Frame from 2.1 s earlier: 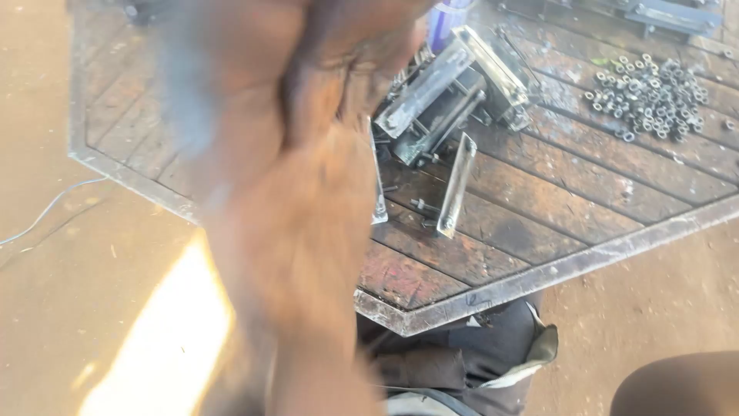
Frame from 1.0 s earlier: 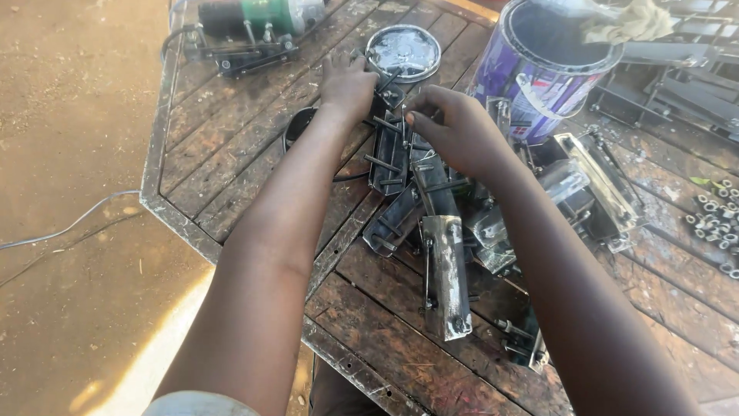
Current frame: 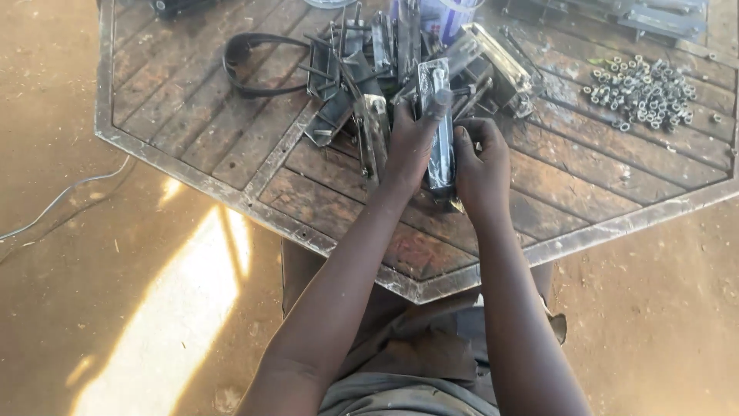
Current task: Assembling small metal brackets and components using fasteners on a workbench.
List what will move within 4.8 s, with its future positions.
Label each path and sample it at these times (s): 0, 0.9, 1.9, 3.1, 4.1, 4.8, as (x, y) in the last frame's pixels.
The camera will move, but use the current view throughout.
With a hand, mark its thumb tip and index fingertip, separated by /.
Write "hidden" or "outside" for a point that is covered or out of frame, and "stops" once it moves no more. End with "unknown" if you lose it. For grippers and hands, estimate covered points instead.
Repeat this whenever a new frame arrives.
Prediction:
metal angle bracket with bolts: (436, 125) (398, 121) (390, 136) (404, 150) (396, 155) (398, 162)
metal angle bracket with bolts: (467, 163) (477, 157) (509, 138) stops
metal angle bracket with bolts: (373, 136) (372, 78) hidden hidden hidden hidden
left hand: (447, 95)/(419, 91) (405, 143)/(393, 110) (385, 114)/(395, 96) (405, 139)/(396, 128) (391, 153)/(377, 139) (381, 158)/(376, 141)
right hand: (460, 129)/(456, 126) (467, 181)/(481, 141) (441, 157)/(436, 181) (448, 191)/(445, 184) (444, 168)/(446, 187) (441, 187)/(438, 180)

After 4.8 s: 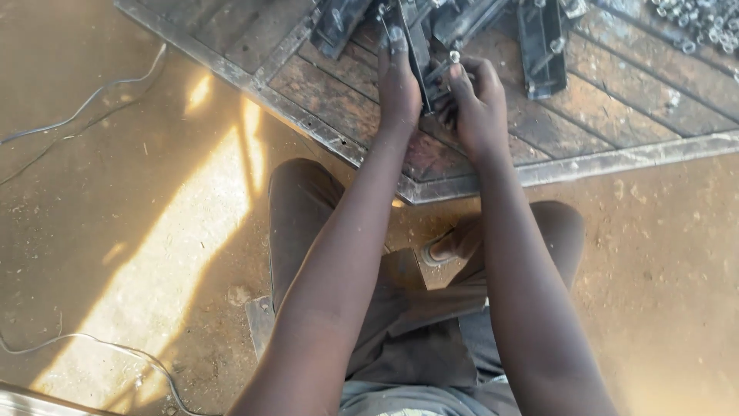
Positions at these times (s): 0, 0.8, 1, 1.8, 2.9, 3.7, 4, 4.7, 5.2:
metal angle bracket with bolts: (413, 52) (421, 74) (420, 78) (423, 77) stops
left hand: (394, 39)/(394, 28) (398, 42)/(404, 21) (397, 45)/(410, 34) (399, 48)/(403, 28) (396, 44)/(411, 37) (398, 46)/(403, 30) (398, 44)/(408, 33) (404, 41)/(415, 33) (406, 44)/(417, 36)
right hand: (453, 74)/(452, 72) (454, 104)/(459, 78) (449, 86)/(449, 80) (436, 92)/(445, 99) (452, 102)/(457, 91) (448, 92)/(455, 97) (449, 91)/(454, 94) (456, 112)/(456, 103) (466, 114)/(467, 93)

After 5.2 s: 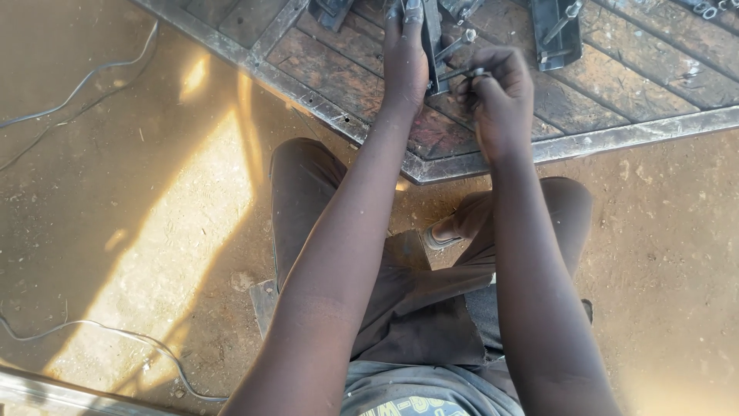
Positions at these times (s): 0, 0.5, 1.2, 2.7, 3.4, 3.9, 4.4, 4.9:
left hand: (414, 5)/outside (434, 3)/outside stops
right hand: (479, 82)/(481, 58) (501, 31)/(497, 41) (481, 41)/(489, 43) (481, 43)/(491, 40) (487, 83)/(477, 49) (483, 75)/(475, 57) (486, 74)/(486, 55) (484, 51)/(485, 33)

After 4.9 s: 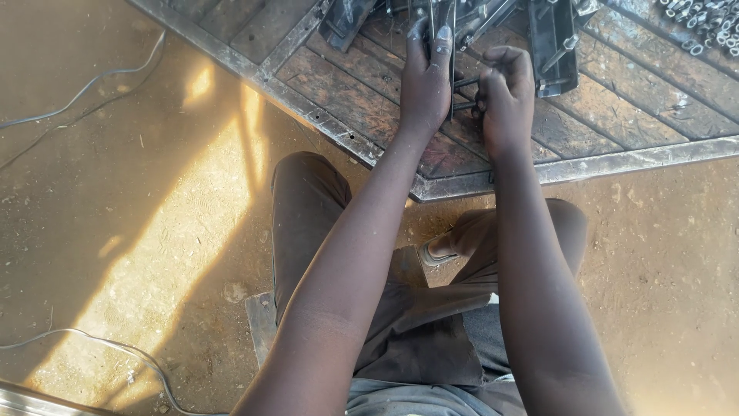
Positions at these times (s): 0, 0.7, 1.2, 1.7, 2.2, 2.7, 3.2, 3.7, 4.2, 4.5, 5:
metal angle bracket with bolts: (447, 60) (447, 56) (449, 54) (448, 55) (448, 55) (449, 54) (432, 65) (440, 65) (450, 63) stops
left hand: (442, 32)/(432, 17) (444, 32)/(436, 18) (447, 29)/(440, 18) (448, 30)/(442, 20) (446, 30)/(441, 19) (441, 26)/(443, 28) (423, 23)/(433, 26) (437, 20)/(443, 35) (454, 22)/(450, 35) (461, 20)/(448, 30) (460, 23)/(456, 38)
right hand: (487, 81)/(488, 64) (492, 86)/(476, 60) (496, 63)/(471, 69) (492, 63)/(497, 79) (497, 70)/(502, 77) (527, 59)/(513, 61) outside/(461, 30) (472, 27)/(469, 19) (477, 22)/(491, 46) (491, 10)/(507, 39) (500, 36)/(499, 25)

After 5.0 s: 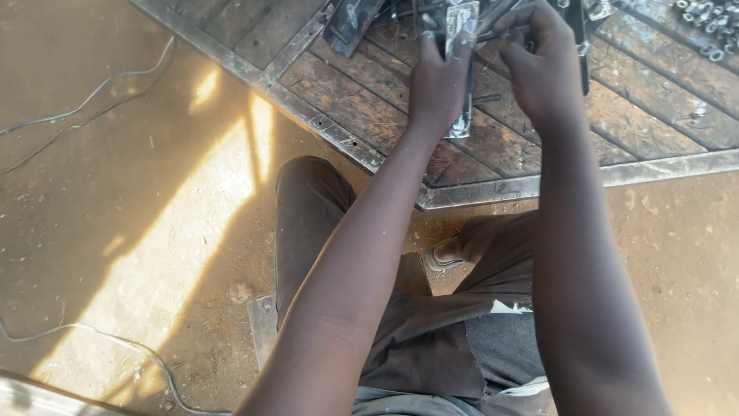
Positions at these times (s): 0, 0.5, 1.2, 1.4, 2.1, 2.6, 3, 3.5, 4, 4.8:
left hand: (467, 28)/(463, 43) (469, 27)/(461, 42) (472, 20)/(466, 23) (472, 15)/(466, 8) (455, 26)/(463, 31) (455, 26)/(466, 46) stops
right hand: (509, 41)/(509, 30) (498, 60)/(504, 54) (621, 46)/(636, 28) (713, 13)/outside (514, 14)/outside outside outside outside/(509, 4) outside outside

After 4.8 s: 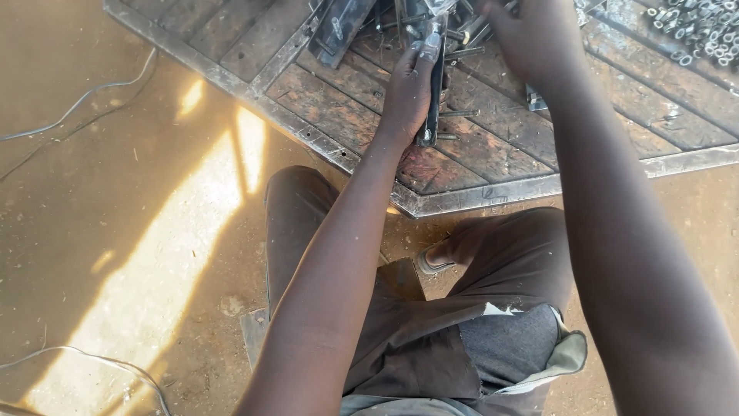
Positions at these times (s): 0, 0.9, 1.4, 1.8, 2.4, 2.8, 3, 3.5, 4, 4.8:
metal angle bracket with bolts: (433, 81) (431, 82) (430, 81) (429, 81) (429, 81) (428, 80) (431, 77) (433, 74) (426, 72) outside
metal angle bracket with bolts: (536, 97) (536, 97) (536, 97) (536, 97) (536, 97) (536, 97) (536, 97) (536, 97) (546, 44) (566, 39)
left hand: (433, 43)/(446, 59) (428, 43)/(444, 38) (430, 41)/(444, 36) (431, 40)/(447, 37) (429, 41)/(442, 35) (427, 43)/(440, 48) (432, 39)/(445, 45) (433, 37)/(443, 46) (423, 27)/(432, 42) outside
right hand: (484, 1)/outside (468, 27)/(454, 38) (476, 27)/(460, 42) (470, 21)/(460, 35) (465, 32)/(457, 33) (516, 47)/(514, 25) (584, 32)/(585, 10) (708, 8)/outside (539, 60)/(555, 45) (572, 73)/(574, 59)

